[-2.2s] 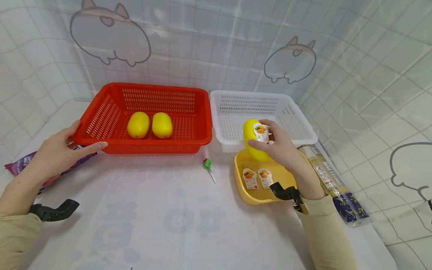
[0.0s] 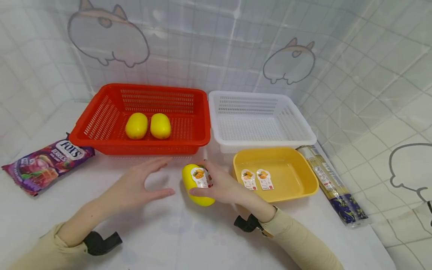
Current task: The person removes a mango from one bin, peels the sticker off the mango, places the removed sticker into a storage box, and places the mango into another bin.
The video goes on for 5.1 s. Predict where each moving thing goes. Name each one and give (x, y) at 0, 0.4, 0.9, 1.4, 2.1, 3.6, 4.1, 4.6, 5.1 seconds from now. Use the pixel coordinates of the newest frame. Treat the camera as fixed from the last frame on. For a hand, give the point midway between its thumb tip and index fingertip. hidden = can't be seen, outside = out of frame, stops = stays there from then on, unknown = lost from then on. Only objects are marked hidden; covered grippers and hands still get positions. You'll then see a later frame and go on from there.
left hand: (165, 175) (185, 187) stops

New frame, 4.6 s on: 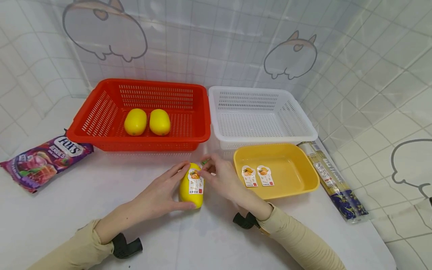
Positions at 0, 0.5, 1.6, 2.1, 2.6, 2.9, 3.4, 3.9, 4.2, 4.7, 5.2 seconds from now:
white mango-print sticker: (196, 181) (197, 182) (196, 182) (196, 180) (196, 181) (197, 180) (196, 181) (195, 182) (195, 182) (193, 184) (208, 169)
right hand: (192, 170) (192, 173) (192, 172) (191, 173) (191, 174) (192, 173) (191, 176) (190, 177) (189, 178) (192, 173) (205, 160)

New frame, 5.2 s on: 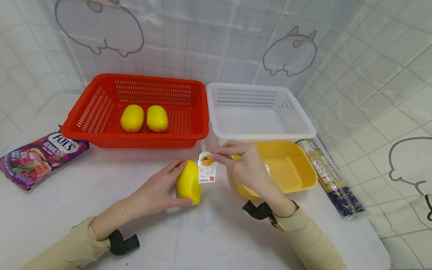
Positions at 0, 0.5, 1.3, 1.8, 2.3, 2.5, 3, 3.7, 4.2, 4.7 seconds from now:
white mango-print sticker: (207, 167) (213, 162) (225, 159) (236, 157) (243, 157) (246, 156) (251, 158) (262, 168) (275, 171) (279, 171)
right hand: (204, 158) (213, 154) (223, 150) (232, 148) (238, 149) (241, 148) (245, 150) (257, 160) (270, 164) (274, 165)

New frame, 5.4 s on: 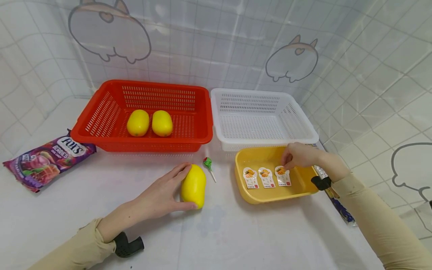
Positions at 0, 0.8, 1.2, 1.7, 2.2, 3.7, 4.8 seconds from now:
right hand: (279, 170) (280, 170) (278, 171) (284, 170) (281, 171) (258, 165) (199, 174)

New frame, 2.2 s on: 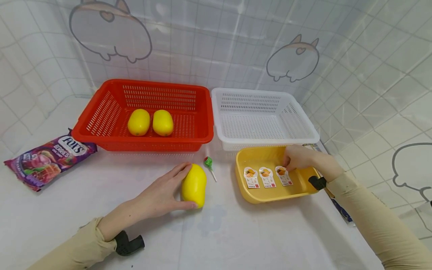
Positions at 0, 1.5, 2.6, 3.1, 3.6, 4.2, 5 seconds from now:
right hand: (281, 171) (259, 164) (199, 173) (192, 175) (188, 179) (184, 178) (183, 181)

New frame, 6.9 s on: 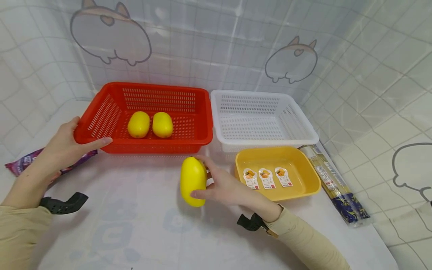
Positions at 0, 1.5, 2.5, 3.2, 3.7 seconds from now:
yellow mango: (193, 181) (190, 138) (186, 112) (180, 106) (175, 106)
right hand: (185, 176) (183, 131) (177, 104) (170, 98) (166, 98)

